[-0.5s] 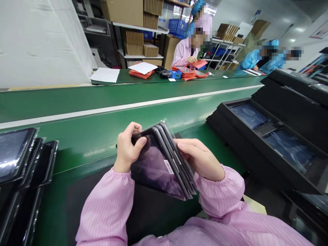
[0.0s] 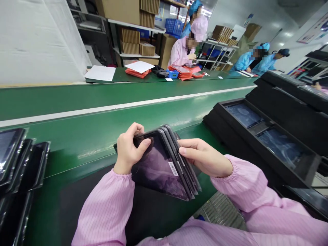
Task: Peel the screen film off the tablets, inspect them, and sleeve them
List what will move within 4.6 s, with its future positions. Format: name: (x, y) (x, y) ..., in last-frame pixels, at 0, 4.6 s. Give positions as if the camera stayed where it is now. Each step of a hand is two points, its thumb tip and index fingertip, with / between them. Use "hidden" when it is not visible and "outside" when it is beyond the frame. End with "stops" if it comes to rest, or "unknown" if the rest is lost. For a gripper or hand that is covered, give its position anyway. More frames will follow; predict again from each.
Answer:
grey tablet in clear film: (184, 160) (157, 189)
grey tablet in clear film: (179, 162) (149, 194)
grey tablet in clear film: (156, 165) (138, 198)
left hand: (151, 138)/(142, 137) (114, 144)/(115, 145)
right hand: (176, 151)/(163, 148) (155, 235)/(136, 165)

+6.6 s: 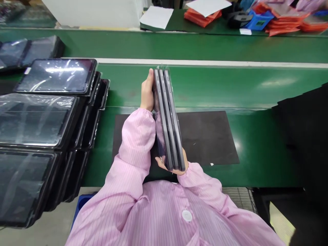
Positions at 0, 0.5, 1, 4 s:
grey tablet in clear film: hidden hidden (170, 117) (179, 135)
grey tablet in clear film: hidden hidden (164, 117) (172, 135)
grey tablet in clear film: hidden hidden (158, 118) (165, 135)

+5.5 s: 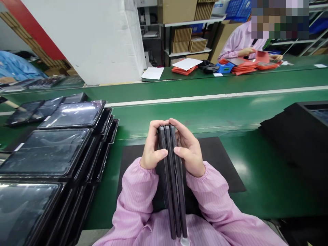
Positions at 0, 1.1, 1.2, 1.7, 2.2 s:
grey tablet in clear film: (179, 180) (180, 185) (181, 187) (185, 189) (186, 192)
grey tablet in clear film: (173, 180) (174, 185) (175, 187) (179, 189) (180, 192)
grey tablet in clear film: (167, 180) (167, 185) (168, 187) (172, 189) (173, 191)
left hand: (169, 152)/(167, 125) (177, 156)/(169, 131) (176, 155)/(169, 132) (174, 153)/(174, 135) (177, 169)/(176, 135)
right hand: (172, 149)/(172, 121) (173, 149)/(171, 125) (174, 147)/(172, 127) (179, 146)/(178, 130) (175, 154)/(178, 133)

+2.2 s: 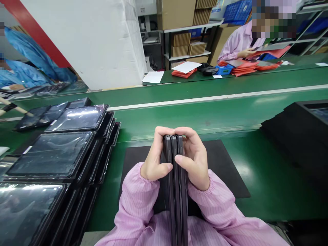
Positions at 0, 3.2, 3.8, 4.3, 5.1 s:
grey tablet in clear film: (183, 189) (156, 184) (147, 161) (146, 157) (146, 162)
left hand: (174, 168)/(173, 135) (121, 177)/(140, 170) (143, 180)/(142, 171) (143, 179)/(142, 170) (140, 182)/(138, 179)
right hand: (173, 154)/(175, 133) (170, 178)/(167, 163) (172, 160)/(174, 162) (111, 222)/(115, 232) (175, 169)/(176, 160)

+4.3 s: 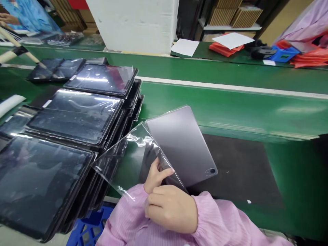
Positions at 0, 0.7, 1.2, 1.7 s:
grey tablet in clear film: (180, 146) (174, 150) (184, 164) (299, 188)
left hand: (174, 168)/(170, 157) (169, 170)/(164, 164) (171, 170)/(166, 167) (168, 168)/(164, 166)
right hand: (145, 207)/(147, 215) (220, 168)/(220, 158) (217, 184)/(211, 181) outside

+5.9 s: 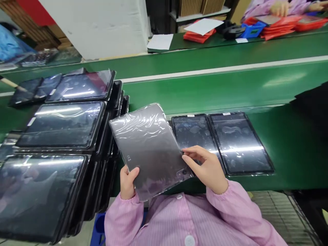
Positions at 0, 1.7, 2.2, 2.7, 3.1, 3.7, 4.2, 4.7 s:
grey tablet in clear film: (240, 142) (240, 142) (240, 142) (240, 142) (240, 142) (235, 149) (257, 120) (297, 110)
grey tablet in clear film: (195, 140) (195, 140) (195, 140) (195, 140) (195, 140) (197, 150) (229, 139) (264, 139)
grey tablet in clear film: (150, 150) (152, 153) (173, 150) (140, 159) (152, 155) (152, 152) (186, 162) (227, 173)
left hand: (139, 165)/(138, 163) (145, 163)/(143, 161) (162, 156)/(154, 142) (128, 156)/(127, 149) (141, 152)/(139, 143) (141, 149)/(134, 144) (182, 167)/(174, 158) (223, 136)/(218, 128)
right hand: (184, 155)/(182, 153) (199, 155)/(199, 154) (182, 163)/(175, 156) (180, 193)/(169, 175) (259, 156)/(248, 148) (253, 146)/(250, 148) (270, 111)/(276, 103) (298, 224)/(264, 211)

